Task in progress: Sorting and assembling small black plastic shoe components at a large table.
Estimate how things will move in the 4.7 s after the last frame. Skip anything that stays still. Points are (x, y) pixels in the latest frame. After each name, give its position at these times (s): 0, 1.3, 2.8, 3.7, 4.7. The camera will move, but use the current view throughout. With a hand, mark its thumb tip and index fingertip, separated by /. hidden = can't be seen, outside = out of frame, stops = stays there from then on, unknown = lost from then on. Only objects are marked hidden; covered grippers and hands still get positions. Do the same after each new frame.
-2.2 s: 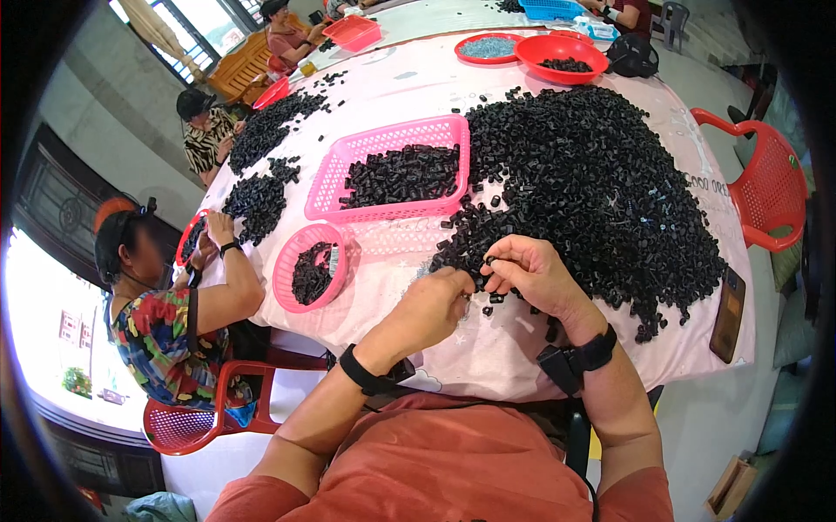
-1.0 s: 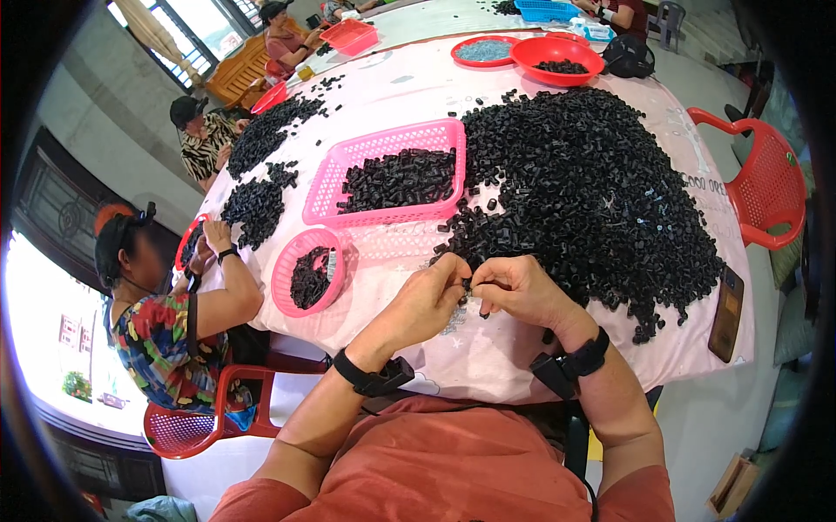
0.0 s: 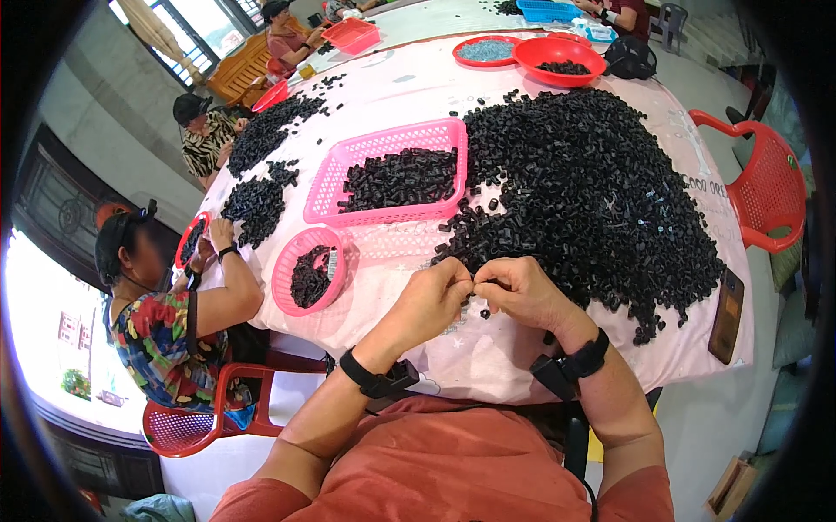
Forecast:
small black plastic cap: (472, 281) (471, 281) (469, 287) (487, 273) (483, 275)
right hand: (478, 290)/(476, 290) (479, 291)/(478, 286) (478, 297)/(479, 289) (492, 263)/(484, 268) (487, 265)/(486, 270)

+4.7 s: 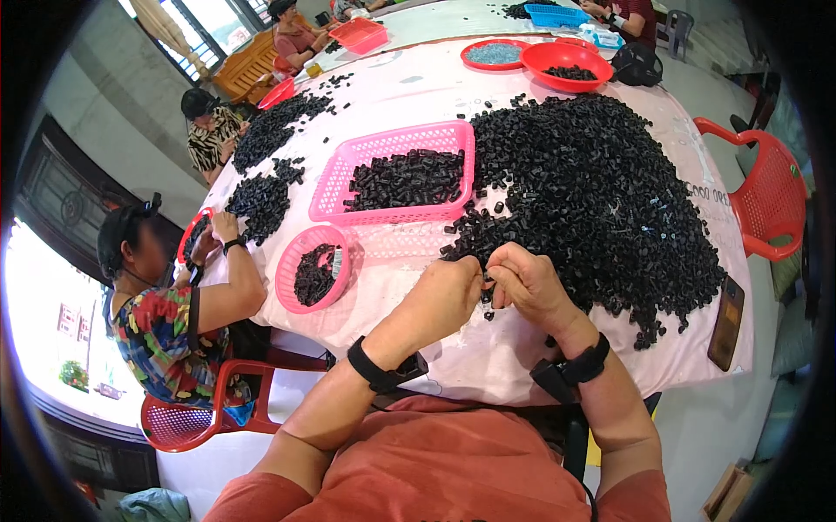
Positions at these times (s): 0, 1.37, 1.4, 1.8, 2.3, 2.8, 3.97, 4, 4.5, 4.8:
small black plastic cap: (487, 277) (484, 272) (484, 272) (484, 265) (486, 263) (485, 263) (491, 261) stops
left hand: (477, 278)/(475, 280) (466, 267)/(486, 247) (468, 268)/(488, 245) (475, 262)/(491, 233) (472, 269)/(482, 255) (474, 261)/(475, 229) (490, 270)/(493, 244) (492, 271)/(493, 241) (500, 276)/(492, 241) (497, 276)/(491, 246)

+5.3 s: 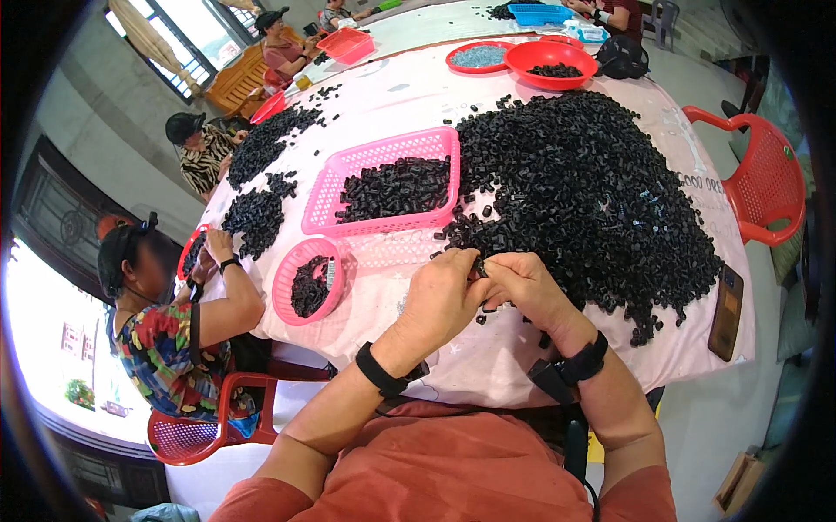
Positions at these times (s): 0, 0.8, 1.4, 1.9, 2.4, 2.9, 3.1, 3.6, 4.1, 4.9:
left hand: (480, 282)/(474, 254) (480, 284)/(470, 276) (450, 232)/(443, 214) (484, 315)/(487, 301) (477, 303)/(476, 293) (461, 303)/(463, 295) (464, 314)/(466, 308) (483, 334)/(484, 323) (465, 315)/(466, 309) (471, 287)/(471, 281)
right hand: (486, 264)/(477, 284) (481, 268)/(479, 286) (496, 247)/(487, 256) (506, 243)/(495, 242) (494, 255)/(488, 256) (491, 259)/(477, 248) (501, 250)/(487, 242) (497, 255)/(484, 249) (492, 260)/(482, 253) (484, 275)/(478, 263)

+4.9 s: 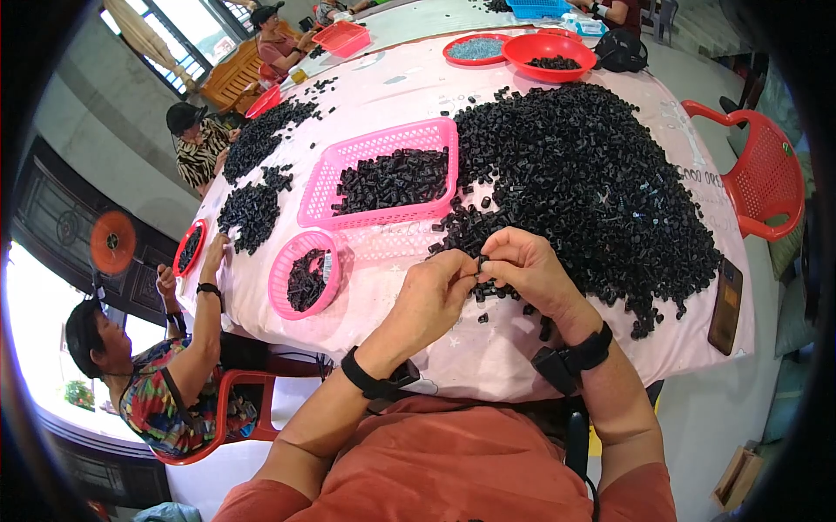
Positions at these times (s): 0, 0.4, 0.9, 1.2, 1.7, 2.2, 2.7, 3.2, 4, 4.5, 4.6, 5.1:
small black plastic piece: (483, 318) (483, 318) (483, 318) (483, 318) (483, 317) (473, 266) hidden hidden hidden hidden hidden hidden
left hand: (471, 280)/(471, 273) (468, 273)/(466, 269) (469, 273)/(465, 269) (462, 281)/(460, 279) (478, 319)/(480, 311) (469, 270)/(476, 255) (464, 262)/(467, 260) (461, 263)/(462, 256) (466, 254)/(469, 243) (475, 255)/(481, 246) (477, 259)/(484, 243) (490, 274)/(480, 243)
right hand: (484, 267)/(478, 255) (484, 263)/(476, 258) (479, 278)/(471, 272) (483, 267)/(477, 261) stops

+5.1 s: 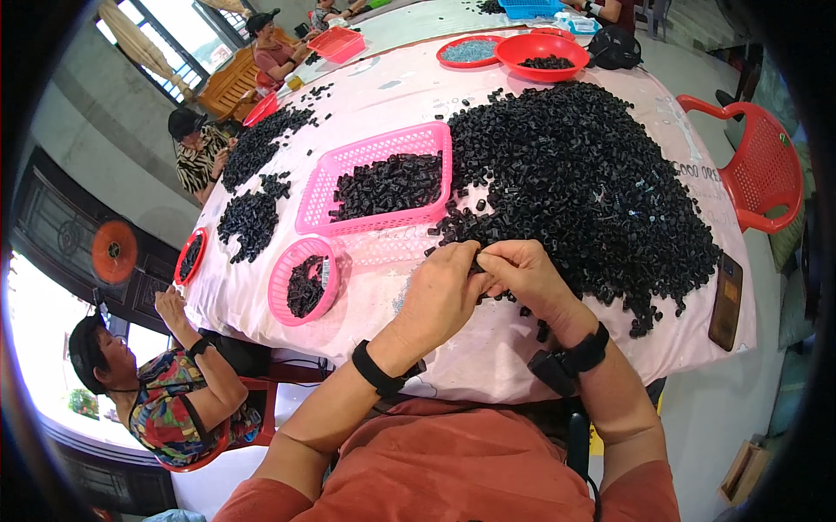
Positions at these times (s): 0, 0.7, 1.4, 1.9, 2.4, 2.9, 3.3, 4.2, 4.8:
small black plastic cap: hidden hidden hidden (467, 266) (495, 242) (494, 238) (491, 240) (481, 256) (475, 268)
left hand: (485, 276)/(475, 245) (477, 282)/(475, 261) (425, 281)/(432, 271) (463, 278)/(457, 266) (445, 309)/(451, 309) (445, 309)/(452, 306) (449, 312)/(452, 309) (456, 301)/(454, 296) (466, 268)/(471, 260)
right hand: (480, 258)/(472, 266) (477, 263)/(470, 277) (482, 256)/(475, 251) (474, 269)/(468, 265) (488, 248)/(483, 241) (489, 244)/(481, 240) (488, 245)/(479, 239) (479, 263)/(474, 257) (475, 279)/(471, 274)

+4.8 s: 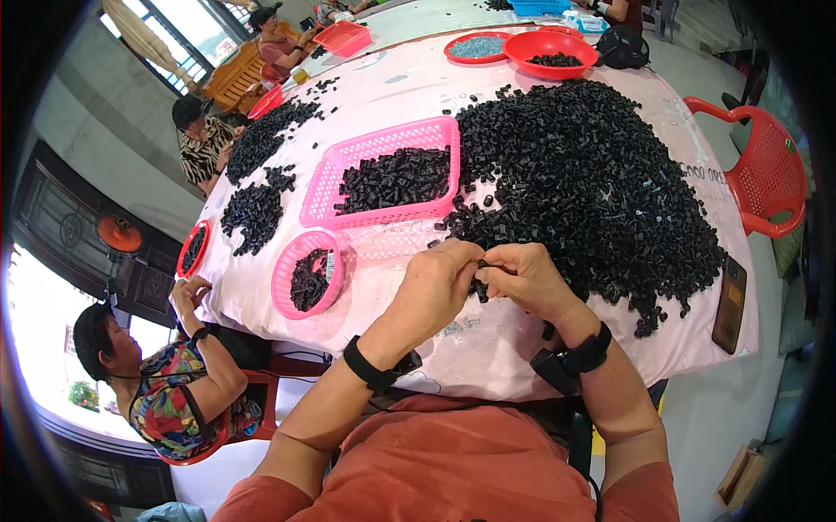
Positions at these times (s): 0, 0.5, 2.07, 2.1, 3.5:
small black plastic cap: (482, 264) (484, 260) (493, 245) (492, 245) (483, 255)
left hand: (473, 263)/(478, 255) (477, 257)/(476, 255) (468, 301)/(472, 291) (469, 301)/(473, 292) (480, 264)/(483, 252)
right hand: (481, 275)/(477, 270) (482, 272)/(479, 269) (489, 252)/(491, 248) (489, 253)/(490, 248) (489, 255)/(478, 259)

